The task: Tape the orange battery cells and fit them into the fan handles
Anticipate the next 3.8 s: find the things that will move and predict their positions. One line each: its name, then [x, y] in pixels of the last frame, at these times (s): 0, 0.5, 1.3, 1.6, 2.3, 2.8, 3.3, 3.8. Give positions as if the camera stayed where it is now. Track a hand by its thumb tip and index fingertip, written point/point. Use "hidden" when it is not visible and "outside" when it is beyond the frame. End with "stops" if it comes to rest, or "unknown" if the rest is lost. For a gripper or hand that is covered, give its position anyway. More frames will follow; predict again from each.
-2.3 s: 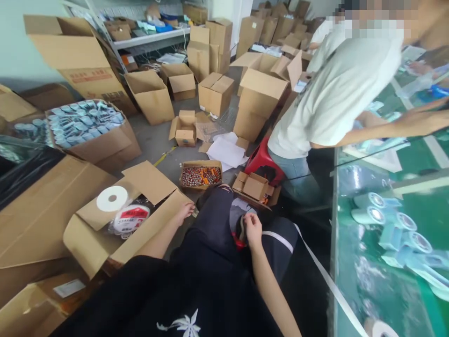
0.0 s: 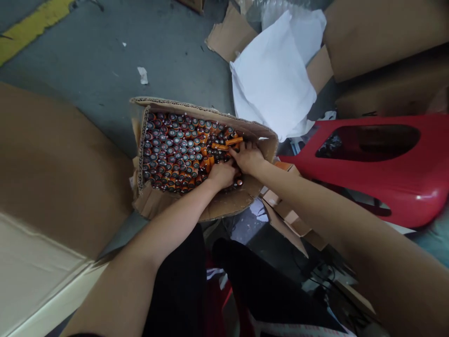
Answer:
handful of orange battery cells: hidden hidden hidden hidden hidden hidden [335, 203] [336, 220]
left hand: [233, 176]/[236, 174] [230, 174]/[238, 172] [229, 176]/[233, 176] [227, 177]/[232, 177] [228, 186]/[236, 183] [229, 187]/[232, 181] [226, 181]/[232, 173] [222, 174]/[224, 176]
right hand: [235, 161]/[230, 151] [235, 153]/[228, 150] [231, 159]/[222, 159] [232, 160]/[223, 160] [230, 158]/[226, 161] [234, 157]/[230, 159] [339, 230]/[336, 198] [327, 220]/[332, 215]

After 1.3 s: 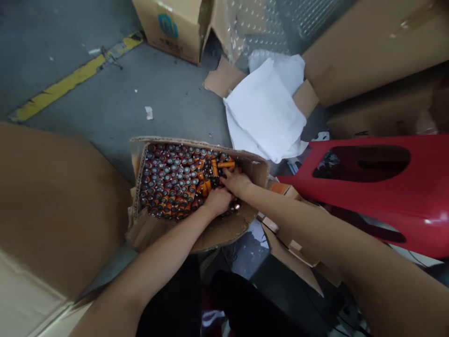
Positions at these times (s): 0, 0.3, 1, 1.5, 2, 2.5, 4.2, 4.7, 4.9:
handful of orange battery cells: hidden hidden hidden hidden [332, 235] [349, 251] hidden hidden hidden
left hand: [229, 199]/[232, 199] [226, 201]/[232, 200] [227, 210]/[236, 206] [228, 211]/[232, 205] [225, 205]/[232, 196] [221, 198]/[224, 199] [314, 233]/[314, 224] [258, 207]/[250, 205] [227, 214]/[227, 203]
right hand: [229, 183]/[222, 182] [231, 183]/[222, 183] [228, 181]/[225, 185] [232, 181]/[229, 183] [339, 269]/[332, 229] [338, 250]/[343, 244] [299, 242]/[296, 231] [308, 242]/[321, 231] [318, 237]/[338, 226]

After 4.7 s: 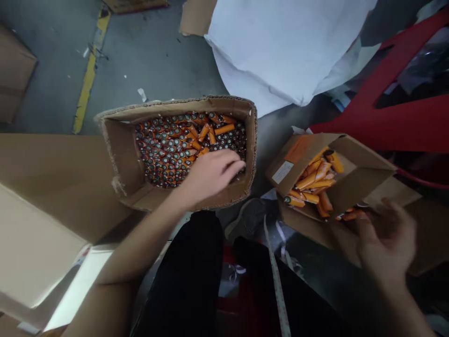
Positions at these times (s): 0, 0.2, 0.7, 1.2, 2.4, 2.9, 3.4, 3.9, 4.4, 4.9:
left hand: [248, 173]/[246, 172] [230, 184]/[232, 173] [234, 170]/[237, 166] [226, 176]/[238, 170] [229, 179]/[232, 171] [233, 176]/[239, 163] [220, 178]/[231, 174] [220, 176]/[228, 175] [221, 169]/[230, 167] [380, 225]/[436, 209]
right hand: [348, 214]/[378, 198] [353, 207]/[399, 189] [322, 209]/[340, 196] [321, 211]/[333, 198] [334, 225]/[335, 226] [330, 225]/[329, 226] [330, 225]/[328, 227] [347, 239]/[341, 242] [335, 234]/[330, 235] [348, 237]/[345, 238]

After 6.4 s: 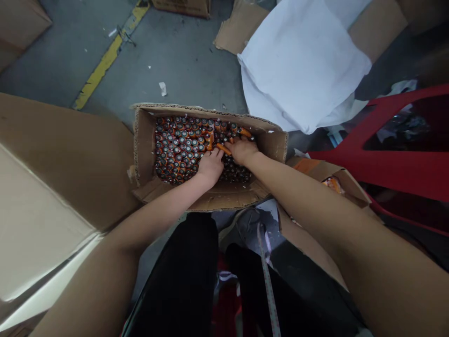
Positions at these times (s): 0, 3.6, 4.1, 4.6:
left hand: [219, 165]/[220, 166] [231, 176]/[231, 169] unknown
right hand: [232, 153]/[225, 148] [203, 144]/[196, 129] [203, 141]/[197, 127] [205, 143]/[199, 131]

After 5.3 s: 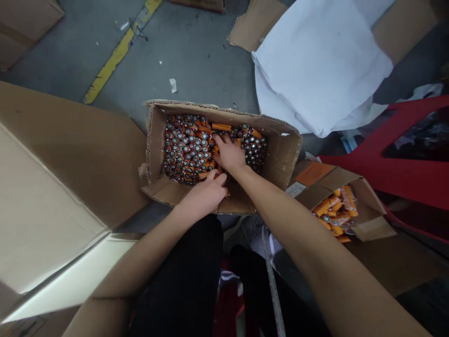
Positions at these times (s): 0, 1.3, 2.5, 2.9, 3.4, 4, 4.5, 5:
left hand: [217, 195]/[221, 197] [361, 241]/[361, 243] [236, 167]/[240, 167] [232, 162]/[236, 163] [235, 168]/[235, 165] [232, 168]/[235, 159] [241, 177]/[245, 171] [238, 174]/[243, 166]
right hand: [214, 155]/[212, 136] [390, 235]/[402, 211] [248, 139]/[245, 138] [249, 144]/[248, 145] [248, 142]/[245, 142] [229, 142]/[223, 124] [225, 146]/[218, 132] [216, 145]/[211, 133]

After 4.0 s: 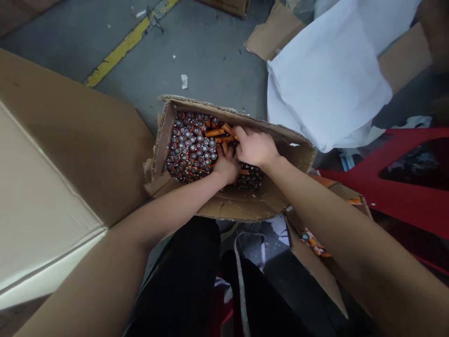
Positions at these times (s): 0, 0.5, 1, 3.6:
left hand: [236, 171]/[239, 163] [244, 182]/[248, 176] [241, 178]/[247, 171] [424, 261]/outside
right hand: [238, 146]/[234, 127] [232, 149]/[227, 134] [223, 147]/[220, 134] outside

